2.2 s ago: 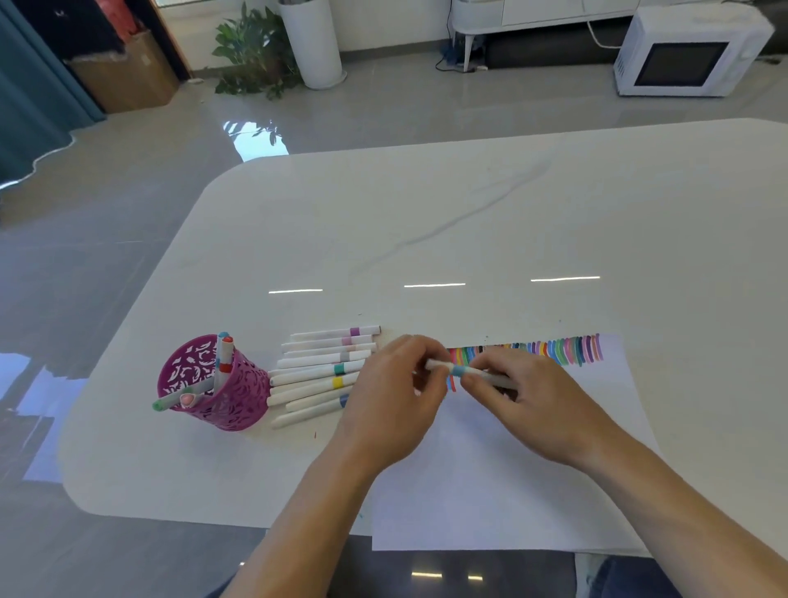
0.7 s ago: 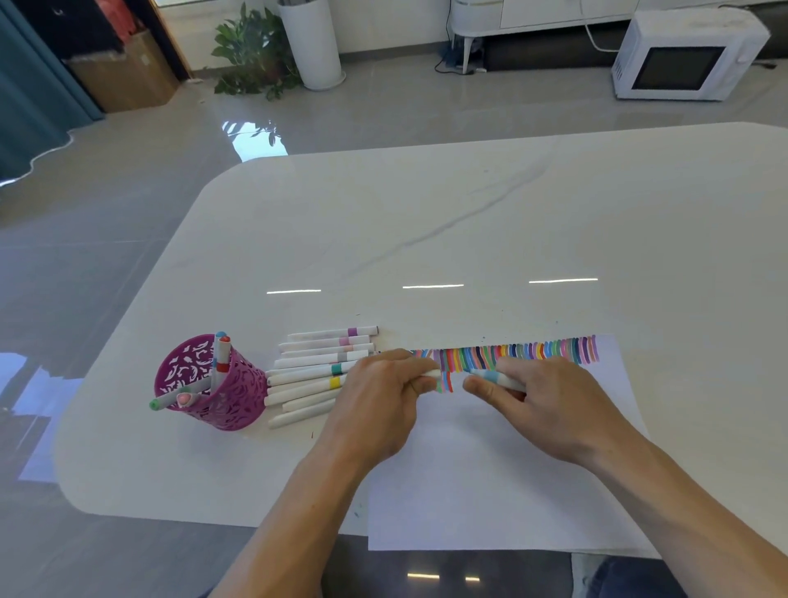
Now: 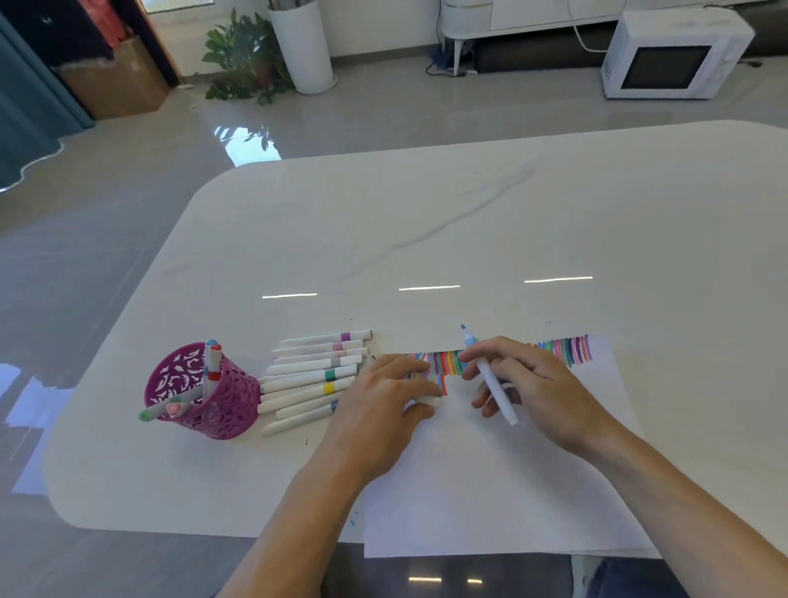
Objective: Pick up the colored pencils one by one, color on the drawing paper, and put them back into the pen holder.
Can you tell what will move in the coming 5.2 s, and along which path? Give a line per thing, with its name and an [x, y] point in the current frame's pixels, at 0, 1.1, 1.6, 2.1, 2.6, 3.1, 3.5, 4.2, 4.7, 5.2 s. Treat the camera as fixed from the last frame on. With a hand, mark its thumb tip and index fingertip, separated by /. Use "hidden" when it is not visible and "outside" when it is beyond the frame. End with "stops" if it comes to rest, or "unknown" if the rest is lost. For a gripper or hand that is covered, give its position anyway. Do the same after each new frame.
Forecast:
white marker with light blue band: [490, 377] [494, 385] [493, 387] [499, 383] [499, 354] [506, 336] [498, 339] [478, 351] [476, 356] [457, 348]
left hand: [430, 401]/[445, 388] [432, 408]/[448, 397] [433, 409]/[449, 395] [431, 409]/[447, 395] [422, 380]/[433, 363] [418, 368]/[434, 354] [429, 369]/[440, 364] [426, 374]/[438, 386] [425, 377]/[434, 392] [423, 365]/[430, 350]
right hand: [494, 360]/[461, 362] [465, 378]/[479, 383] [465, 384]/[489, 391] [475, 386]/[493, 388] [468, 361]/[481, 357] [501, 332]/[488, 338] [489, 335]/[481, 344] [473, 345]/[462, 356] [471, 351]/[459, 359] [466, 350]/[454, 358]

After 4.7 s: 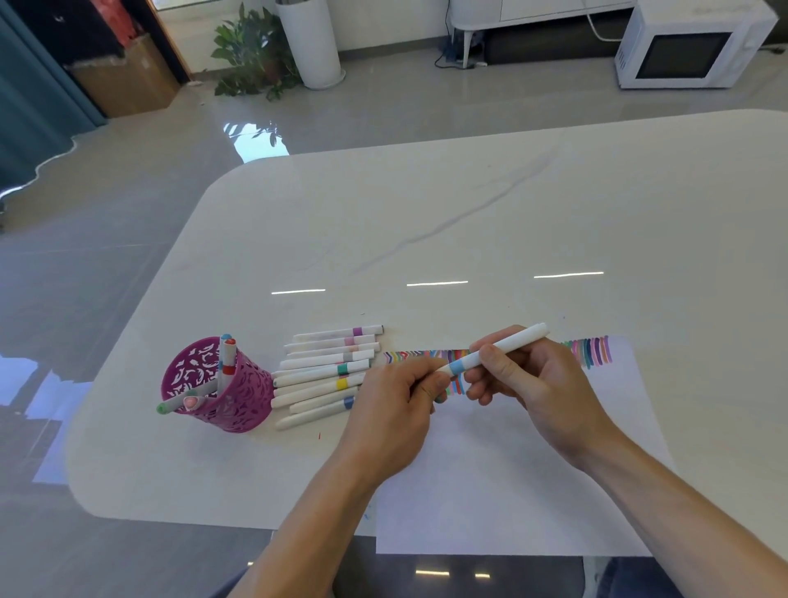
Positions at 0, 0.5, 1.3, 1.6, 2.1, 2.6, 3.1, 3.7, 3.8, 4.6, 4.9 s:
white marker with light blue band: [490, 351] [470, 343] [307, 303] [222, 303] [226, 354] stops
white marker with dark blue band: [319, 413] [319, 413] [319, 413] [319, 413] [319, 413] [319, 413] [347, 408] [374, 374] [387, 359] [473, 373] [481, 385]
left hand: [439, 372]/[447, 387] [436, 360]/[443, 345] [295, 313]/[294, 277] [218, 310]/[215, 271] [224, 352]/[230, 342] [270, 348]/[258, 319] [359, 401]/[366, 389] [387, 360]/[398, 354] [394, 354]/[406, 342] [465, 356]/[445, 344] [445, 374]/[459, 378]
right hand: [485, 346]/[473, 354] [479, 345]/[468, 353] [479, 370]/[480, 355] [479, 371]/[480, 357] [477, 370]/[486, 346] [477, 371]/[484, 347] [476, 370]/[483, 346] [477, 370]/[480, 349] [477, 370]/[480, 349] [455, 372]/[457, 370] [455, 390]/[484, 404]

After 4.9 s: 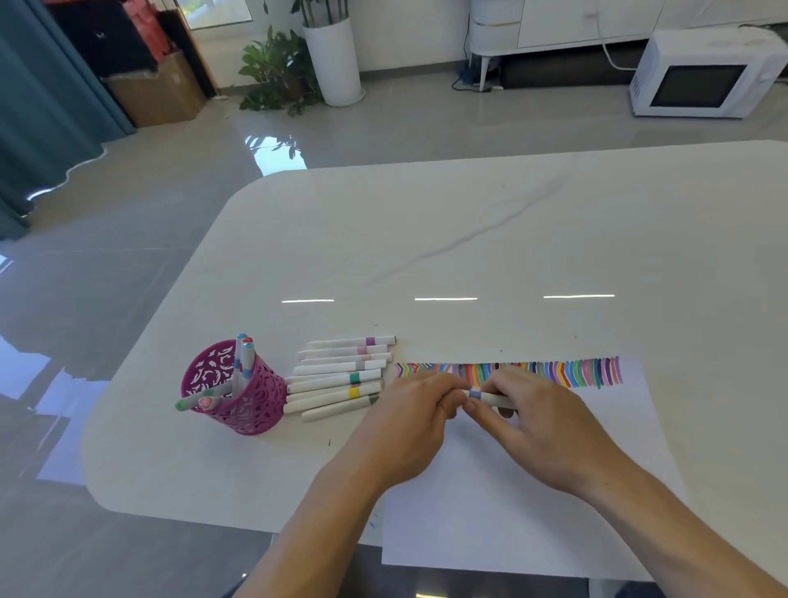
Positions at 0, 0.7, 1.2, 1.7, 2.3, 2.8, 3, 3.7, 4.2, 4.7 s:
white marker with dark blue band: [492, 398] [491, 404] [509, 394] [513, 359] [531, 392] [523, 401] [520, 401] [528, 406] [546, 383] [537, 345]
left hand: [457, 386]/[470, 392] [453, 388]/[468, 401] [447, 381]/[454, 395] [449, 386]/[458, 376] [454, 406]/[461, 403] [453, 404]/[462, 406] [451, 404]/[460, 409] [450, 404]/[460, 387] [447, 395]/[457, 396] [442, 364]/[453, 346]
right hand: [466, 403]/[495, 418] [471, 408]/[507, 429] [479, 383]/[523, 416] [512, 362]/[488, 352] [495, 373]/[490, 393] [494, 390]/[509, 395] [492, 393]/[509, 400] [497, 400]/[522, 409] [518, 373]/[530, 379] [518, 343]/[514, 351]

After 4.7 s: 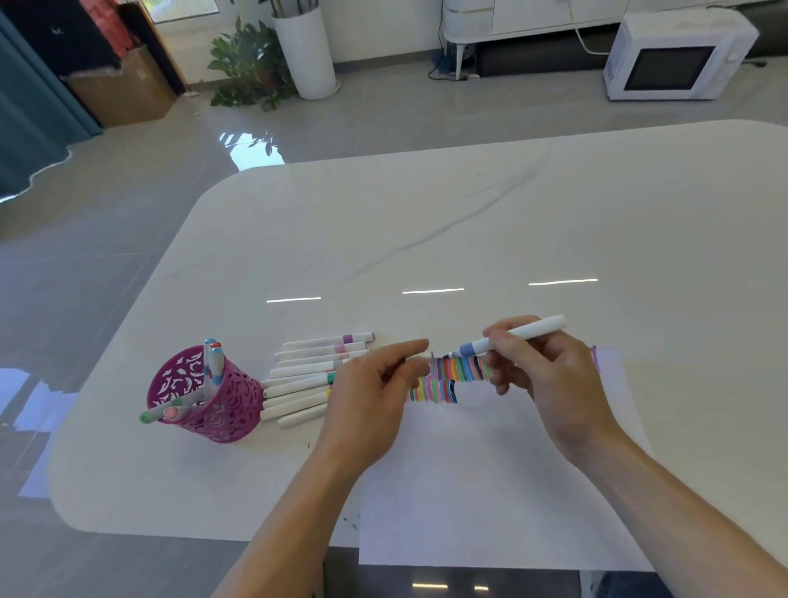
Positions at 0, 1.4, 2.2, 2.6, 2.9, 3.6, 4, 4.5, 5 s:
white marker with dark blue band: [510, 335] [488, 356] [367, 368] [238, 306] [199, 317] [221, 364] [218, 376] stops
white marker with gray-green band: [310, 414] [310, 414] [310, 414] [310, 414] [310, 414] [310, 414] [310, 414] [337, 415] [368, 387]
left hand: [419, 359]/[429, 340] [424, 368]/[452, 368] [362, 325]/[366, 330] [225, 312]/[228, 275] [189, 321]/[205, 295] [238, 360]/[220, 339] [310, 370]/[311, 342] [352, 411]/[356, 392] [375, 382]/[379, 375]
right hand: [493, 333]/[489, 342] [481, 351]/[467, 357] [493, 352]/[487, 384] [485, 358]/[484, 390] [483, 358]/[484, 391] [479, 360]/[482, 389] [480, 359]/[481, 386] [480, 362]/[481, 385] [485, 372]/[484, 386]

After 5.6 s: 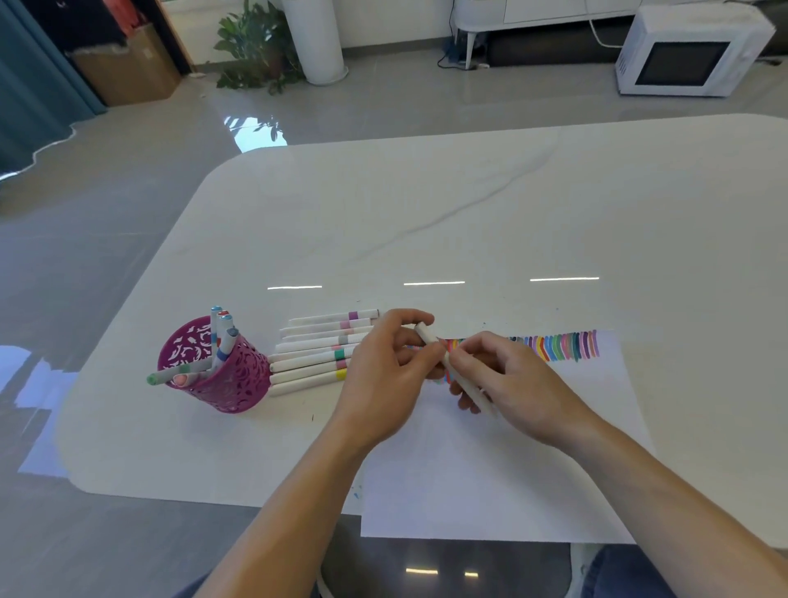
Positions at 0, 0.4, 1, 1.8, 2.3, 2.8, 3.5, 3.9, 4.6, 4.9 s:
white marker with gray-green band: [456, 369] [461, 367] [484, 375] [496, 361] [502, 358] [516, 365] [509, 370] [509, 375] [529, 352] [521, 335]
left hand: [439, 342]/[433, 321] [446, 357]/[451, 361] [442, 359]/[457, 378] [429, 346]/[440, 357] [433, 379]/[449, 372] [435, 392]/[447, 386] [434, 390]/[445, 384] [434, 390]/[444, 383] [435, 391]/[446, 385] [434, 366]/[443, 355]
right hand: [450, 349]/[452, 365] [453, 366]/[461, 383] [450, 373]/[499, 400] [465, 352]/[521, 384] [501, 336]/[468, 334] [475, 352]/[472, 357] [481, 367]/[486, 371] [479, 372]/[486, 377] [499, 353]/[507, 362] [485, 335]/[499, 335]

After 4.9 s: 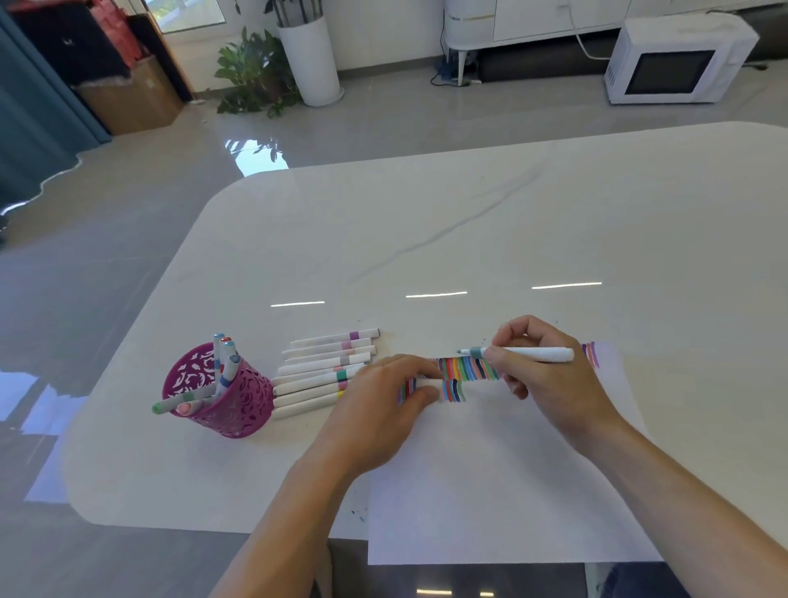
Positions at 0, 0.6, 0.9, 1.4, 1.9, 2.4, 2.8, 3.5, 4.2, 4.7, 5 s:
white marker with gray-green band: [518, 354] [530, 326] [515, 330] [498, 339] [493, 355] [400, 334] [273, 320] [215, 334] [214, 343] stops
white marker with yellow band: [316, 403] [316, 403] [316, 403] [316, 403] [316, 403] [316, 403] [316, 403] [316, 403] [316, 403] [334, 398] [339, 403]
left hand: [435, 385]/[444, 374] [424, 347]/[432, 335] [430, 348]/[440, 331] [444, 364]/[463, 360] [438, 373]/[456, 365] [392, 332]/[388, 317] [255, 308]/[263, 282] [211, 331]/[208, 306] [226, 336]/[223, 322] [345, 393]/[346, 382] [350, 399]/[350, 391]
right hand: [484, 353]/[497, 353] [518, 320]/[507, 332] [503, 323]/[497, 334] [487, 332]/[479, 346] [482, 348]/[469, 360] [472, 349]/[463, 366] [490, 363]/[494, 372] [490, 375]/[495, 377] stops

